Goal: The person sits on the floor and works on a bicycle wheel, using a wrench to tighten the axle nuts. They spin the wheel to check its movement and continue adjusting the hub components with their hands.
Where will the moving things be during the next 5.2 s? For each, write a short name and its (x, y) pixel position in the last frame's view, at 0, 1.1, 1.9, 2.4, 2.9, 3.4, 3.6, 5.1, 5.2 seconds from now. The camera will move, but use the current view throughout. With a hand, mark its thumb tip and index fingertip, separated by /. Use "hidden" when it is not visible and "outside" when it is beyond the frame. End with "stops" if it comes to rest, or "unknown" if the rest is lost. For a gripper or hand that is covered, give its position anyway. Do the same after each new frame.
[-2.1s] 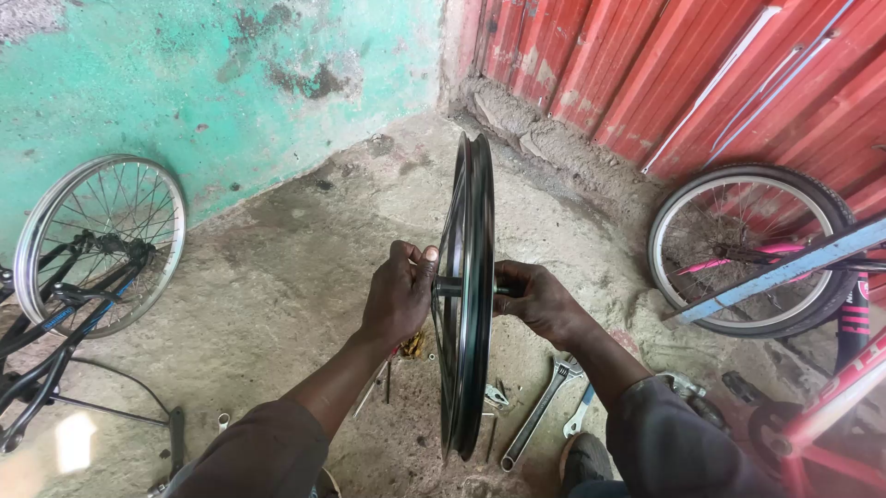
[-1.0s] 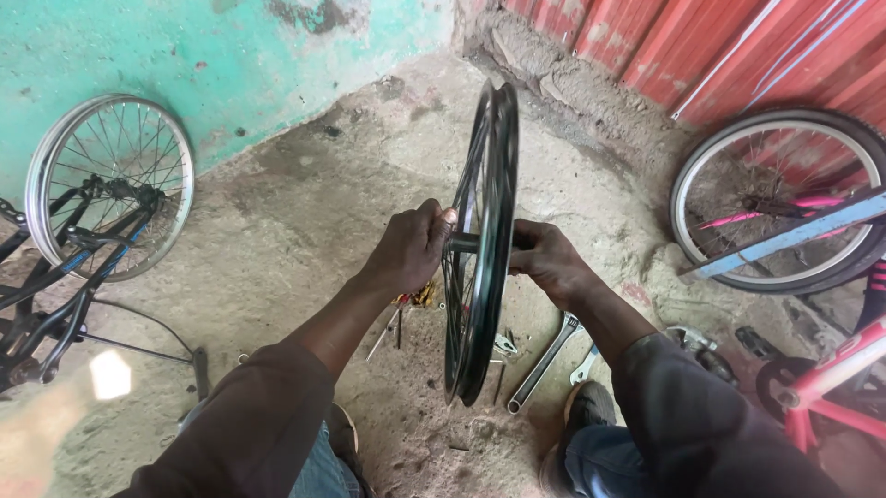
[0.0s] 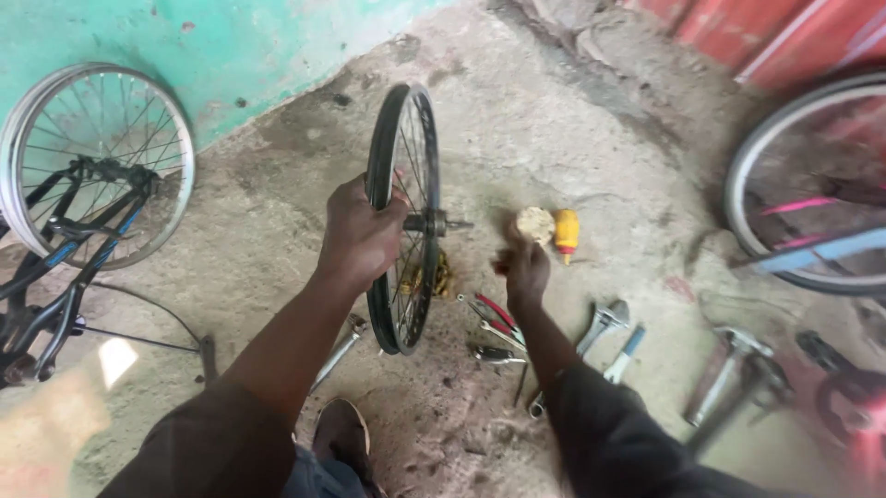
black bicycle wheel without tire: (406, 221) (335, 190) (334, 200) (340, 207) (371, 230) (441, 295) (436, 284) (435, 308) (433, 308)
dirty yellow rag: (428, 277) (348, 385) (320, 426) stops
thin dark metal rod: (521, 385) (521, 385) (521, 385) (521, 385) (518, 378) (509, 369) hidden hidden hidden
left hand: (396, 198)/(407, 202) (339, 181)/(333, 155) (328, 188)/(325, 166) (337, 191)/(338, 175) (387, 218)/(390, 215) (454, 254)/(455, 260) (446, 249)/(447, 260) (440, 281)/(442, 269) (437, 281)/(440, 270)
right hand: (527, 237)/(513, 247) (351, 363)/(355, 363) (399, 359)/(410, 331) (432, 367)/(428, 349) (504, 389)/(522, 390) (508, 390)/(512, 386) (493, 435)/(498, 432) (537, 376)/(540, 382) (543, 355)/(543, 361)

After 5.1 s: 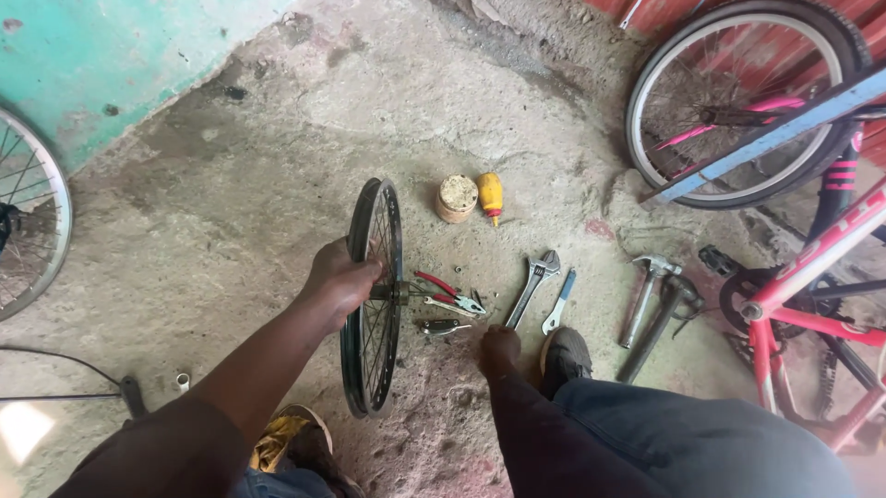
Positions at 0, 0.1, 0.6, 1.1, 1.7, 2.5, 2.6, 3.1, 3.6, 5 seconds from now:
black bicycle wheel without tire: (374, 295) (372, 295) (381, 297) (327, 296) (313, 305) stops
red-handled pliers: (450, 295) (450, 295) (450, 295) (451, 293) (463, 287) (476, 281) stops
round tan grease tub: (457, 198) (457, 198) (457, 198) (457, 198) (457, 198) (457, 198) (457, 198) (457, 198) (457, 198) (641, 285)
yellow oil bottle with red cap: (490, 196) (490, 196) (490, 196) (490, 196) (490, 196) (490, 196) (490, 196) (490, 196) (490, 196) (654, 289)
black folding multi-tool: (443, 328) (443, 328) (443, 328) (443, 328) (443, 328) (449, 331) (440, 322) (465, 352) stops
left hand: (374, 266)/(373, 252) (371, 266)/(372, 254) (383, 265)/(388, 259) (257, 269)/(233, 267) (309, 247)/(306, 226) (434, 341)/(435, 331) (435, 333)/(430, 323) (457, 331)/(443, 334) (386, 282)/(386, 280) (632, 307)/(639, 274)
right hand: (487, 336)/(491, 341) (490, 315)/(490, 321) (474, 300)/(482, 296) (456, 319)/(469, 305) (511, 262)/(498, 249) (479, 314)/(489, 306) (479, 319)/(493, 312) (486, 319)/(490, 321) (452, 303)/(458, 302) (652, 297)/(657, 279)

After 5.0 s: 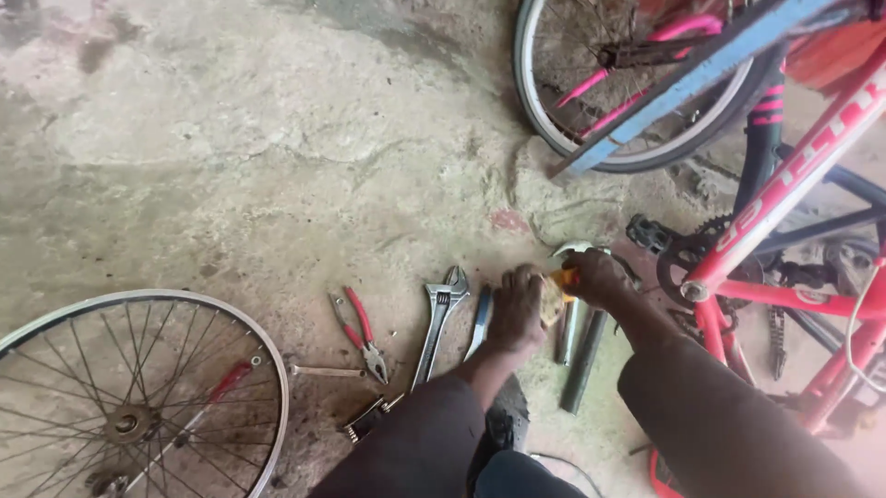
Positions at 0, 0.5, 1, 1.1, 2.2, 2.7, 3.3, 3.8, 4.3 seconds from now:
black bicycle wheel without tire: (125, 422) (125, 422) (125, 422) (125, 422) (160, 364) (155, 461) outside (206, 403) (174, 437)
round tan grease tub: (543, 297) (566, 330) (588, 370) (588, 370) (588, 370) hidden hidden hidden hidden
left hand: (539, 323)/(539, 284) (572, 360)/(557, 303) (497, 312)/(491, 306) (434, 289)/(428, 284) (92, 473)/(55, 480) unknown
right hand: (564, 290)/(566, 267) (548, 273)/(565, 252) (571, 263)/(613, 235) (544, 249)/(570, 220) (227, 344)/(241, 329) unknown

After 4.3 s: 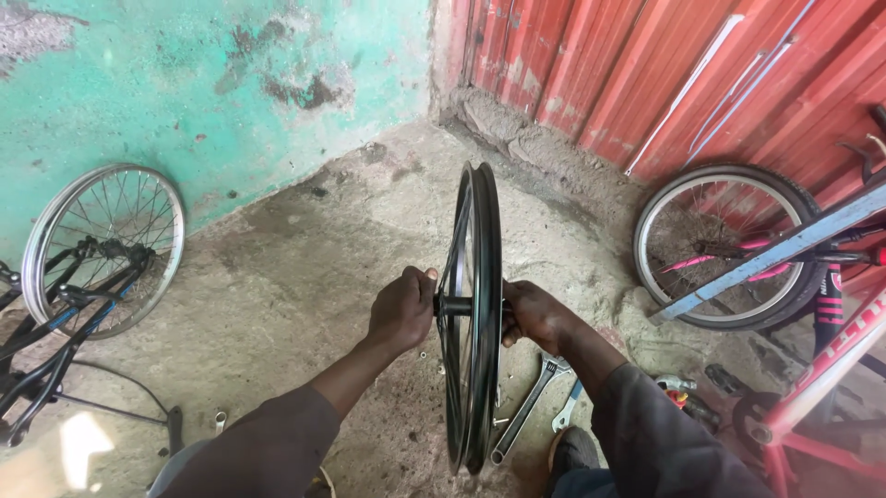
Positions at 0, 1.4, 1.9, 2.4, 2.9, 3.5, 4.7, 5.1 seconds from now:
black bicycle wheel without tire: (472, 311) (470, 279) (493, 235) (449, 259) (480, 247) (518, 276) (492, 263) (480, 300)
left hand: (432, 273)/(427, 295) (407, 256)/(409, 267) (376, 219)/(374, 229) (443, 252)/(433, 240) (493, 292)/(476, 279) (481, 316)/(461, 240) (474, 291)/(448, 244) (431, 275)/(428, 284)
right hand: (492, 278)/(482, 311) (502, 284)/(509, 247) (607, 243)/(597, 247) (502, 286)/(507, 263) (522, 266)/(508, 281) (532, 261)/(517, 262) (494, 277)/(509, 269) (507, 279)/(493, 291)

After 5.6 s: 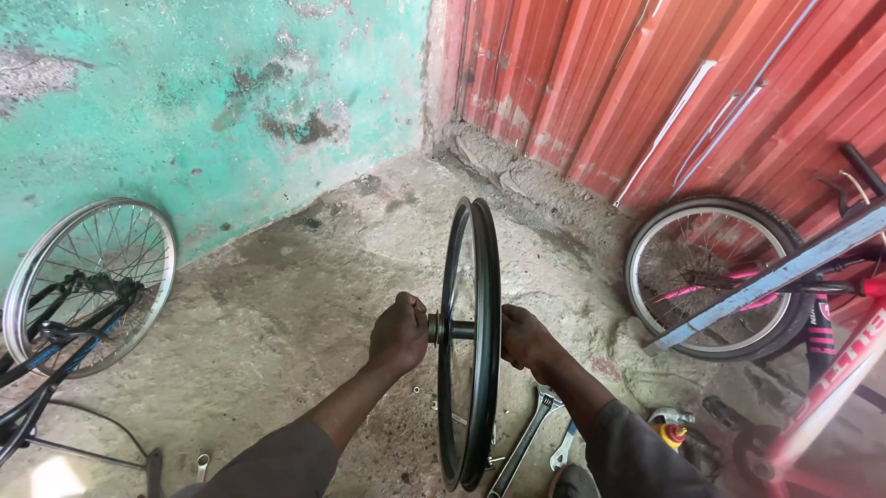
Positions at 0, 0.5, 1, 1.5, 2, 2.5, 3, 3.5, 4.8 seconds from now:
black bicycle wheel without tire: (468, 336) (467, 326) (465, 326) (467, 324) (460, 344) (487, 372) (493, 350) (509, 359) (520, 345)
left hand: (418, 311)/(420, 316) (415, 307)/(421, 310) (412, 304)/(420, 306) (409, 300)/(419, 300) (407, 309)/(411, 310) (442, 337)/(442, 337) (443, 363)/(446, 335) (467, 362)/(458, 350) (459, 330)/(455, 335)
right hand: (495, 314)/(489, 316) (500, 305)/(487, 317) (500, 308)/(487, 318) (506, 308)/(489, 315) (542, 284)/(487, 268) (535, 275)/(498, 304) (498, 311)/(481, 301) (511, 308)/(497, 294) (571, 280)/(534, 281)

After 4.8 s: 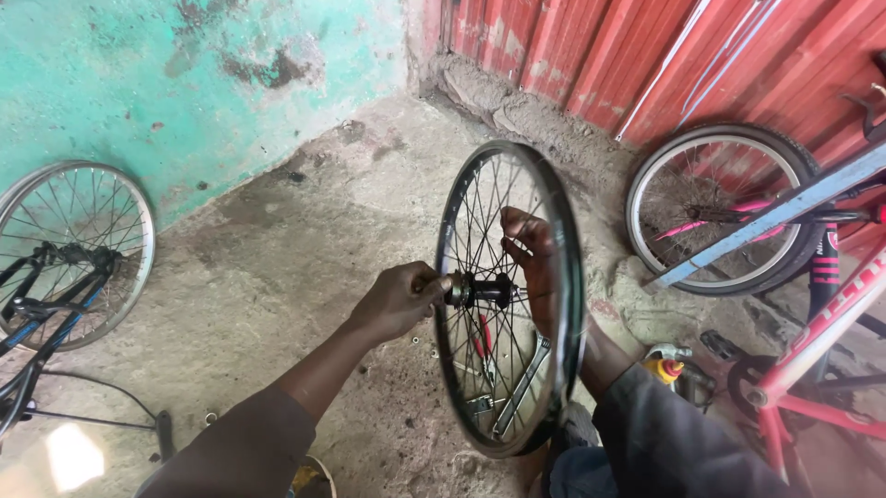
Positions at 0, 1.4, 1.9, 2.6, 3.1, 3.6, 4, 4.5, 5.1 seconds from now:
black bicycle wheel without tire: (507, 296) (504, 289) (471, 313) (465, 272) (440, 328) (432, 289) (429, 278) (439, 287) (451, 281)
left hand: (443, 282)/(439, 287) (432, 283)/(432, 289) (467, 284)/(447, 275) (438, 324)/(442, 298) (412, 305)/(418, 299) (408, 278)/(416, 272) (426, 248)/(426, 252) (425, 289)/(427, 264) (434, 285)/(437, 269)
right hand: (561, 224)/(521, 227) (545, 227)/(523, 231) (456, 264)/(470, 268) (490, 245)/(501, 239) (507, 295)/(507, 304) (465, 302)/(464, 316) (461, 301)/(462, 294) (466, 277)/(469, 286) (477, 287)/(475, 279)

